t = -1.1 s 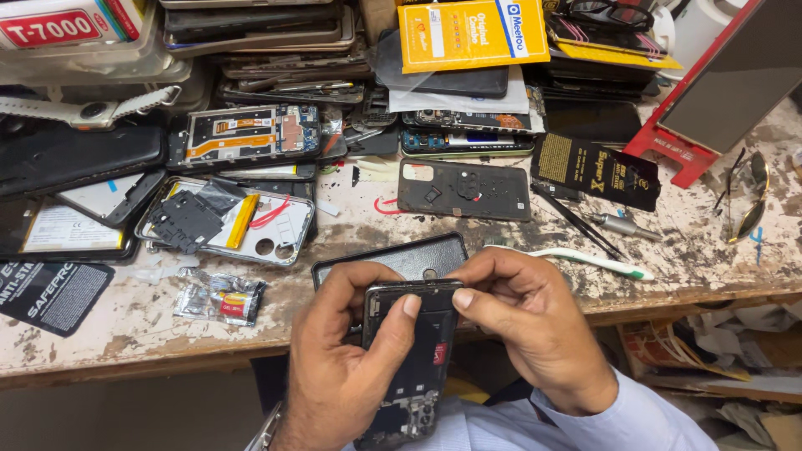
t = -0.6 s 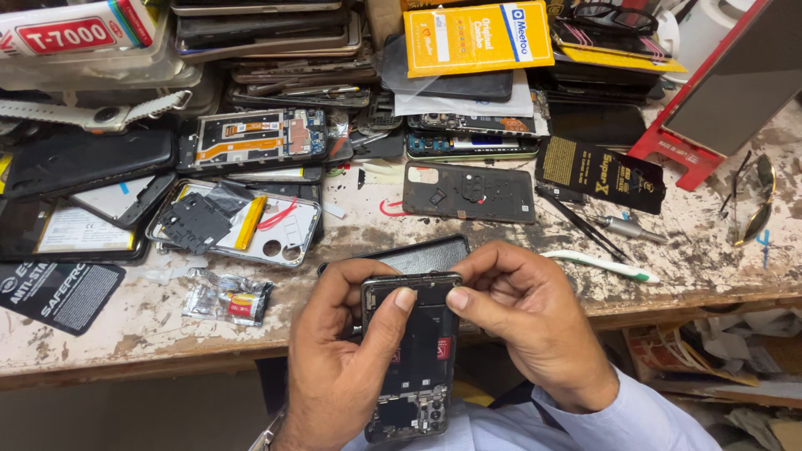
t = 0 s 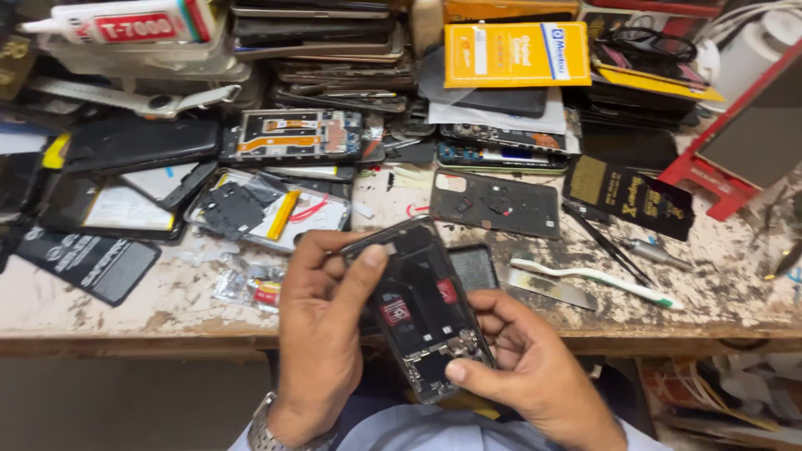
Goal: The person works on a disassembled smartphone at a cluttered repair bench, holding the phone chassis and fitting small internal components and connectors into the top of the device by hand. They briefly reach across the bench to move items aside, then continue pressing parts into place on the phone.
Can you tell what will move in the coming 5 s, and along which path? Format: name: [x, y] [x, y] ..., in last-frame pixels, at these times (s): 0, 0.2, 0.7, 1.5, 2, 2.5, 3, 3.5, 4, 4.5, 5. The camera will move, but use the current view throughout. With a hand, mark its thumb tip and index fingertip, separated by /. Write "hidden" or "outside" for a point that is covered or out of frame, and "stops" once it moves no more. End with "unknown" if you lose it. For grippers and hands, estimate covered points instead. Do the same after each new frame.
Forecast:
opened black smartphone chassis: [417, 311] [420, 299] [445, 275] [407, 326] [352, 245] [372, 239] [365, 237] [386, 242] [445, 244] [442, 253] [441, 251]
small black phone component: [462, 204] [462, 204] [462, 204] [462, 204] hidden hidden hidden [506, 207] [480, 263] [481, 273] [481, 276]
small red adhesive backing film: hidden hidden hidden hidden hidden hidden hidden hidden [486, 254] [525, 243] [507, 275]
left hand: [375, 256]/[369, 242] [357, 260]/[353, 250] [355, 280]/[362, 257] [399, 322]/[411, 292] [369, 274]/[348, 214] [388, 262]/[381, 214] [407, 288]/[283, 189] [426, 276]/[429, 260] [492, 291]/[486, 274] [475, 278]/[474, 271] [473, 281]/[475, 277]
right hand: [454, 366]/[449, 310] [458, 349]/[463, 292] [498, 291]/[504, 239] [490, 215]/[478, 213] [460, 211]/[476, 201] [494, 209]/[487, 193] [504, 240]/[504, 221] [525, 202]/[520, 195] [509, 256]/[499, 246] [543, 244]/[540, 236] [529, 275]/[524, 266]

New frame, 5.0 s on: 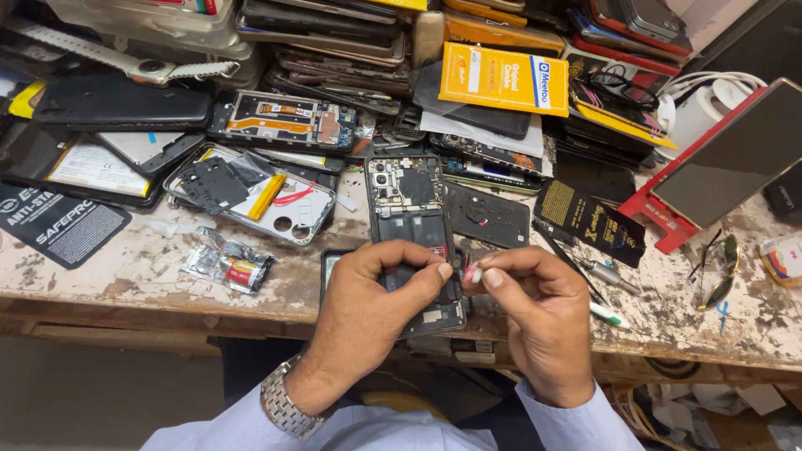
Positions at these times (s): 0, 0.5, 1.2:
opened black smartphone chassis: [415, 243] [396, 231] [383, 225]
small black phone component: [451, 264] [423, 246] [408, 235]
left hand: [441, 273]/[443, 271] [414, 256]/[410, 255] [396, 248]/[385, 245]
right hand: [492, 274]/[489, 265] [563, 310]/[561, 303] [587, 306]/[589, 310]

